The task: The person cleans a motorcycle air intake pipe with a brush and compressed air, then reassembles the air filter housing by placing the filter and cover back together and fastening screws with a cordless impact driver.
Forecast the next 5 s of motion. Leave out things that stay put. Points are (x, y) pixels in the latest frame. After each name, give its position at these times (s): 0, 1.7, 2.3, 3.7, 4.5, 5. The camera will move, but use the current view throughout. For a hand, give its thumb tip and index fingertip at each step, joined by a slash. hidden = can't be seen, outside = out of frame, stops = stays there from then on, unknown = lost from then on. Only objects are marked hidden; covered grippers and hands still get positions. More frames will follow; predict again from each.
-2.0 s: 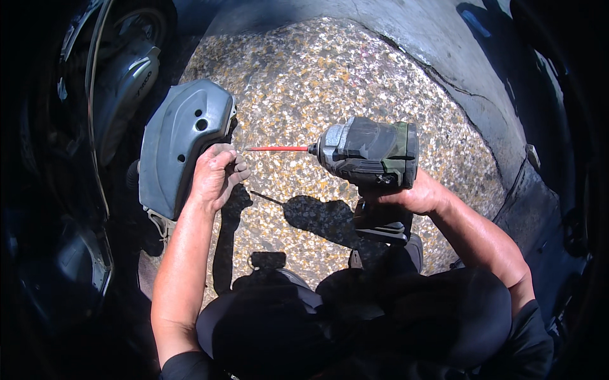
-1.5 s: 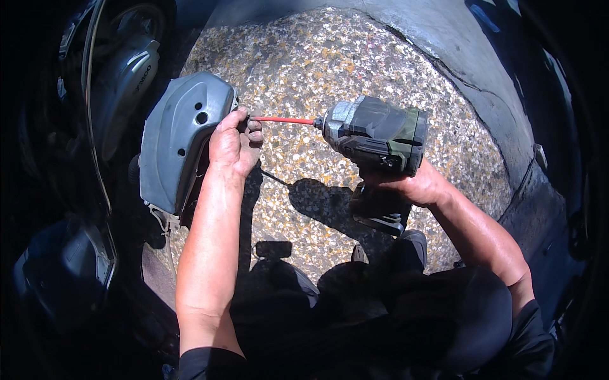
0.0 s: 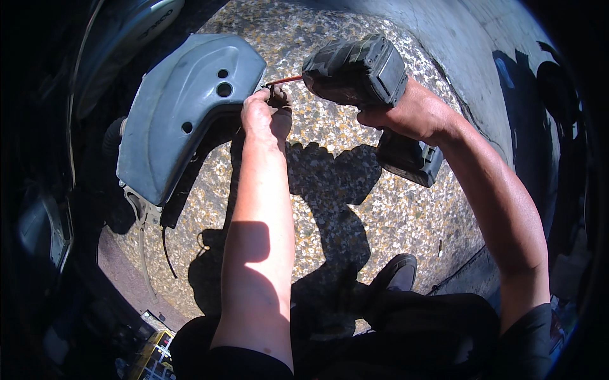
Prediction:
cordless impact driver with red bit: (356, 76) (449, 167) (465, 178) stops
grey air filter housing with intake hose: (183, 109) (182, 114) (192, 119) (269, 155) (285, 5) outside
left hand: (266, 88)/(267, 86) (172, 157)/(191, 147) (184, 175)/(201, 158) (185, 198)/(204, 197) (176, 62)/(195, 54) (156, 29)/(156, 49)
right hand: (360, 121)/(355, 99) (447, 191)/(436, 188) (459, 208)/(456, 198) (372, 144)/(349, 54) (407, 10)/outside outside

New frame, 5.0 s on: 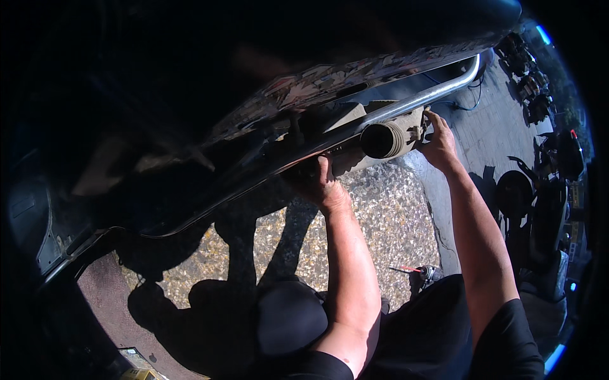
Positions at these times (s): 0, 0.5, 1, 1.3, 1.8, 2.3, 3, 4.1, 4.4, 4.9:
cordless impact driver with red bit: (430, 275) hidden hidden hidden hidden hidden hidden (440, 262) (431, 273) (456, 207)
grey air filter housing with intake hose: (371, 138) (355, 131) (343, 115) (341, 106) (347, 154) (280, 199) (262, 185) (269, 187) stops
small metal screw: hidden hidden hidden hidden hidden hidden hidden (331, 215) (339, 208) (336, 203)
left hand: (321, 151)/(289, 148) (328, 141)/(285, 141) (321, 135)/(286, 131) (329, 128)/(309, 118) (329, 185)/(308, 184) (235, 257)/(248, 252) (227, 242)/(239, 248) (330, 213)/(331, 214) (339, 206)/(338, 208) (333, 201)/(334, 202)
right hand: (416, 140)/(427, 111) (420, 128)/(406, 126) (412, 101)/(401, 99) (406, 90)/(394, 87) (403, 101)/(395, 103) (300, 145)/(305, 139) (335, 153)/(333, 152) (435, 278)/(438, 277) (411, 302)/(417, 296) (429, 245)/(430, 240)

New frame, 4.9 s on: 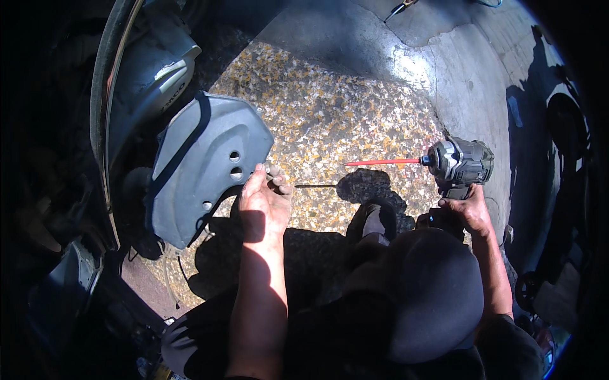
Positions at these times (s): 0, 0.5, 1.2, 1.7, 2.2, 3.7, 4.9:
cordless impact driver with red bit: (460, 163) (385, 138) (377, 189) (345, 184) (316, 177) (298, 185) hidden
grey air filter housing with intake hose: (207, 161) (207, 161) (207, 161) (207, 161) (207, 161) (207, 161) (211, 175)
small metal screw: (265, 166) (240, 176) (237, 170) (232, 157) hidden hidden hidden
left hand: (259, 165)/(262, 165) (232, 173)/(235, 174) (237, 169)/(243, 167) (252, 162)/(259, 155) (249, 157)/(259, 152) (239, 155)/(256, 149) (192, 251)/(189, 240)
right hand: (441, 205)/(444, 195) (375, 186)/(378, 178) (378, 217)/(373, 191) (360, 206)/(354, 177) (338, 190)/(330, 163) (334, 179)/(315, 149) (223, 126)/(238, 96)

